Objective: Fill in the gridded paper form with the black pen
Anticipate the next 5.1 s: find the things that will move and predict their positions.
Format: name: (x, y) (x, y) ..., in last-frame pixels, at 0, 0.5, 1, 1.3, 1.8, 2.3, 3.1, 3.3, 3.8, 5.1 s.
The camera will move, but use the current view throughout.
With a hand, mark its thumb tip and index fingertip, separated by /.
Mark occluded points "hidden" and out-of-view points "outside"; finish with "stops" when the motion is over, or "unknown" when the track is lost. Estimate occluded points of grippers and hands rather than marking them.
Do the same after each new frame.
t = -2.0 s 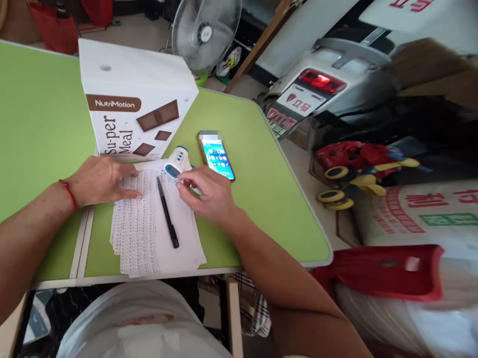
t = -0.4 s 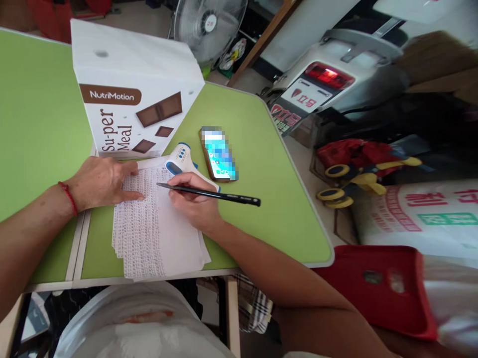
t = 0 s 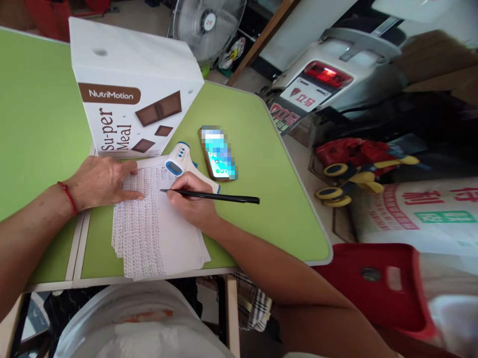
black pen: (211, 196) (203, 195) (202, 197) (202, 197) (203, 198) (203, 199) (197, 209) (196, 211) (188, 210) (193, 201)
right hand: (169, 192)/(175, 194) (165, 192)/(171, 197) (165, 194)/(172, 198) (166, 194)/(172, 197) (167, 193)/(173, 197) (167, 193)/(174, 196) (162, 197)/(158, 197) (166, 196)/(157, 191) (162, 200)/(161, 196) (164, 192)/(162, 190)

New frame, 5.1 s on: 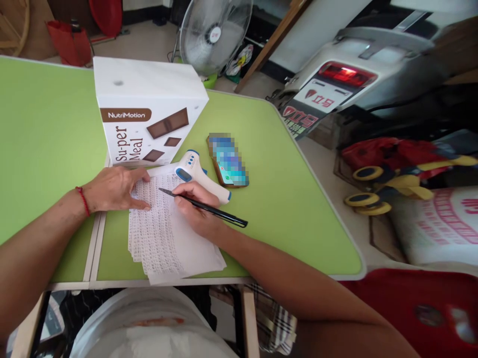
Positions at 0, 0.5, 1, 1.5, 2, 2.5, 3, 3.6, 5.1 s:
black pen: (204, 207) (174, 221) (168, 224) stops
white and blue infrared thermometer: (199, 177) (199, 177) (193, 172) (218, 168) (188, 191) (188, 195) (187, 195) (187, 196) (196, 177)
white NutriMotion Super Meal box: (147, 114) (147, 114) (139, 110) (131, 106) (157, 127) (159, 130) (162, 128) (161, 128) hidden
left hand: (149, 207)/(146, 182) (153, 181)/(135, 175) unknown
right hand: (174, 198)/(173, 196) (172, 204)/(155, 202) (192, 183)/(196, 162) (193, 191)/(190, 176) (170, 206)/(168, 204) (170, 209)/(177, 212) (169, 211)/(178, 213) (169, 211)/(176, 211) (157, 210)/(161, 195)

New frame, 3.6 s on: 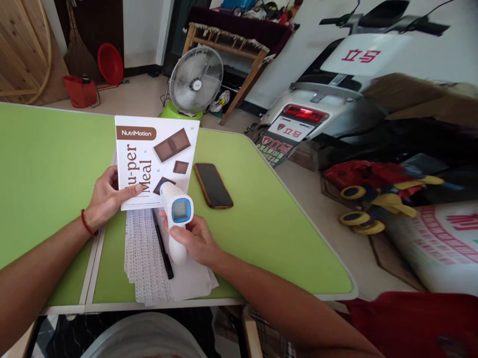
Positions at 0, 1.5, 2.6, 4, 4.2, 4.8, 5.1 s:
black pen: (162, 244) (162, 244) (195, 222) stops
white and blue infrared thermometer: (178, 217) (186, 200) stops
white NutriMotion Super Meal box: (155, 161) hidden (144, 149) stops
right hand: (163, 230)/(170, 231) (154, 231)/(157, 217) (166, 219)/(169, 219) (167, 218)/(170, 222) stops

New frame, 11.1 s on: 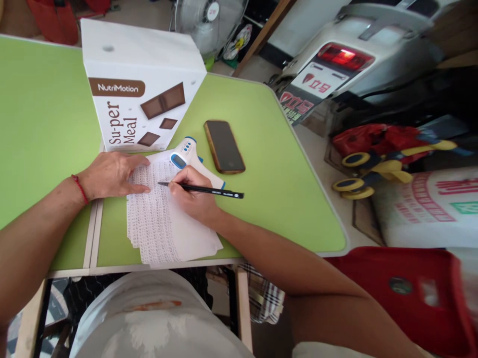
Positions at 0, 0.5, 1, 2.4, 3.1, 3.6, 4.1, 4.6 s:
black pen: (202, 189) (203, 192) (201, 195) (199, 194) (202, 194) (191, 205) (180, 204) (180, 204)
white and blue infrared thermometer: (193, 161) (193, 161) (193, 161) (193, 161) (193, 161) (193, 161) (190, 162) (212, 164)
white NutriMotion Super Meal box: (140, 87) (140, 87) (140, 87) (140, 87) (140, 87) (140, 87) (138, 96) (141, 97)
left hand: (149, 189)/(146, 165) (151, 188)/(146, 166) (149, 188)/(146, 167) (150, 189)/(146, 166) (150, 189)/(147, 166) (150, 183)/(148, 167) (132, 147)/(111, 99) (137, 136)/(119, 124)
right hand: (171, 184)/(176, 189) (170, 185)/(172, 186) (168, 189)/(169, 192) (169, 189)/(171, 194) (171, 188)/(171, 192) (175, 184)/(166, 187) (190, 173)/(201, 165) (188, 183)/(181, 174)

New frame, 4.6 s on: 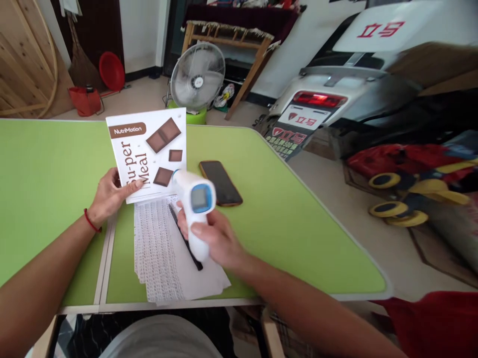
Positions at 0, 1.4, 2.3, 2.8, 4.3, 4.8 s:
black pen: (186, 239) (186, 239) (186, 239) (186, 239) (199, 220) (194, 221)
white and blue infrared thermometer: (196, 207) (180, 210) (187, 203) (189, 198) (192, 200) (192, 200)
white NutriMotion Super Meal box: (148, 155) (158, 164) (148, 156) (149, 152) (144, 149) (144, 149)
left hand: (145, 183)/(132, 172) (150, 190)/(142, 181) (144, 184)/(134, 172) (139, 185)/(126, 164) (155, 220)/(154, 209) (155, 219)/(154, 209)
right hand: (185, 220)/(180, 212) (169, 220)/(169, 219) (178, 213)/(179, 202) (187, 206)/(192, 197) (173, 218)/(171, 218) (170, 219)/(169, 220)

